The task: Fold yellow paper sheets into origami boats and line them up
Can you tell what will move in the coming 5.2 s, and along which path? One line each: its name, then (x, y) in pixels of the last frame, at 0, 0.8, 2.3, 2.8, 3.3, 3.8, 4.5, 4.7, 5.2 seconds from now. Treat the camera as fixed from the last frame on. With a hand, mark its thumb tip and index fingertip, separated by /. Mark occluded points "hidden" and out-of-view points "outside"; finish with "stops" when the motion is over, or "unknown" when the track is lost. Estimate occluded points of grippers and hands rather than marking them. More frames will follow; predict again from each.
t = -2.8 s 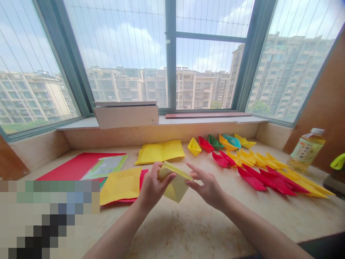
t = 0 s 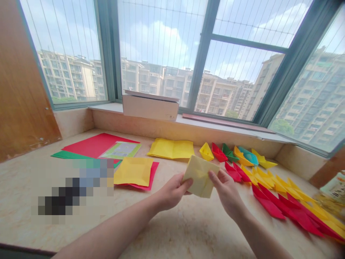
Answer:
pale yellow origami paper: (201, 177) (197, 184) (190, 174) (198, 178) (197, 177) (194, 172) (205, 216) (202, 212) (197, 191)
left hand: (195, 181)/(200, 180) (195, 178)/(201, 202) (195, 182)/(197, 187) (202, 187)/(204, 195) (202, 185)/(203, 193) (193, 173)/(190, 185) (206, 201)/(203, 212) (205, 204)/(202, 214) (195, 177)/(189, 190)
right hand: (212, 171)/(204, 167) (207, 186)/(201, 176) (204, 182)/(199, 187) (223, 191)/(210, 208) (221, 185)/(209, 204) (203, 186)/(202, 202) (211, 178)/(211, 204) (207, 176)/(212, 201) (208, 183)/(203, 198)

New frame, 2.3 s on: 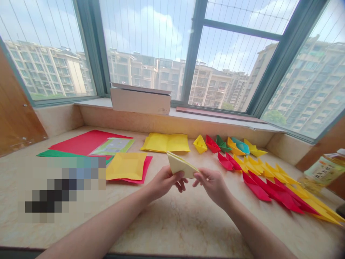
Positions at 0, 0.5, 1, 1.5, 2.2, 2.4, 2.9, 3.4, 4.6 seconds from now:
pale yellow origami paper: (182, 166) (188, 169) (187, 168) (185, 164) (195, 204) (193, 201) (188, 182) (185, 181) (185, 185)
left hand: (186, 173)/(188, 177) (192, 177)/(195, 185) (192, 176)/(194, 183) (184, 165)/(182, 177) (196, 190)/(194, 200) (196, 193)/(193, 202) (186, 168)/(181, 181) (182, 165)/(180, 176) (182, 165)/(180, 178)
right hand: (195, 173)/(191, 178) (212, 180)/(201, 196) (210, 175)/(199, 193) (193, 176)/(193, 191) (201, 168)/(202, 193) (197, 166)/(203, 190) (197, 173)/(194, 188) (191, 172)/(191, 188) (197, 176)/(195, 197)

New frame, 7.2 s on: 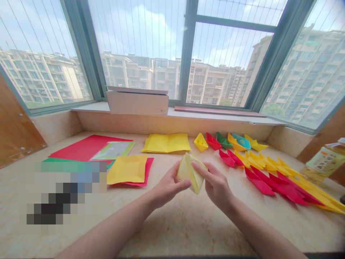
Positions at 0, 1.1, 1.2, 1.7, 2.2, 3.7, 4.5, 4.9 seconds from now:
pale yellow origami paper: (191, 173) (193, 169) (195, 172) (194, 169) (189, 177) (189, 184) (187, 188) (185, 175)
left hand: (191, 182)/(193, 159) (194, 183)/(197, 184) (195, 186)/(198, 187) (196, 180)/(195, 190) (193, 176)/(197, 168) (186, 171)/(187, 176) (188, 168)/(185, 179) (181, 162)/(180, 171)
right hand: (203, 173)/(193, 162) (198, 171)/(194, 168) (198, 172)/(193, 172) (197, 169)/(193, 173) (200, 177)/(191, 173) (191, 175)/(187, 168) (190, 179)/(186, 170) (192, 176)/(195, 155)

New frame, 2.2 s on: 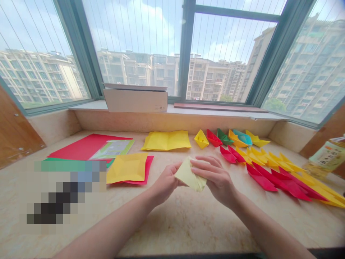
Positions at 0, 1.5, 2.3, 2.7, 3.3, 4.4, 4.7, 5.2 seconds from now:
pale yellow origami paper: (189, 176) (189, 182) (188, 186) (186, 174) (190, 164) (195, 186) stops
left hand: (194, 174)/(197, 166) (187, 169)/(187, 174) (188, 166)/(185, 177) (181, 160)/(180, 170) (191, 170)/(189, 177) (194, 173)/(191, 172) (194, 173)/(192, 171) (195, 173)/(195, 167)
right hand: (201, 175)/(191, 171) (192, 173)/(188, 166) (191, 177)/(187, 168) (193, 174)/(195, 152) (199, 165)/(193, 165) (194, 173)/(197, 182) (195, 171)/(196, 180) (195, 172)/(193, 176)

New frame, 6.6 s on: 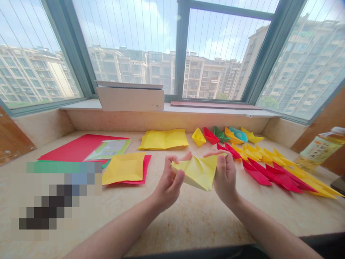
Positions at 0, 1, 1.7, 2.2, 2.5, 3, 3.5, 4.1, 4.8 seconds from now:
pale yellow origami paper: (198, 172) (187, 156) (192, 162) (192, 175) (191, 175) (160, 145) (146, 146) (179, 151) (190, 164)
left hand: (185, 171)/(178, 167) (190, 172)/(176, 163) (182, 159)/(171, 147) (190, 169)/(193, 163) (190, 168)/(193, 165) (170, 152)/(175, 157) (154, 144)/(162, 145) (174, 155)/(171, 144) (184, 172)/(184, 158)
right hand: (221, 156)/(212, 157) (205, 164)/(202, 145) (199, 164)/(194, 146) unknown

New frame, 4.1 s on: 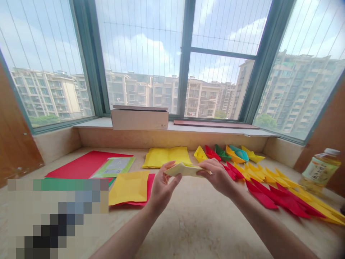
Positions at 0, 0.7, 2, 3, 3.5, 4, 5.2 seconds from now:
pale yellow origami paper: (185, 170) (196, 183) (195, 188) (199, 185) (188, 187) (189, 188) (197, 195)
left hand: (181, 174)/(178, 163) (191, 192)/(190, 177) (191, 194)/(192, 196) (189, 190)/(188, 194) unknown
right hand: (198, 173)/(196, 171) (198, 193)/(195, 176) (202, 189)/(200, 193) (199, 186)/(196, 179) (198, 182)/(192, 177) (196, 183)/(192, 169) (197, 180)/(198, 187)

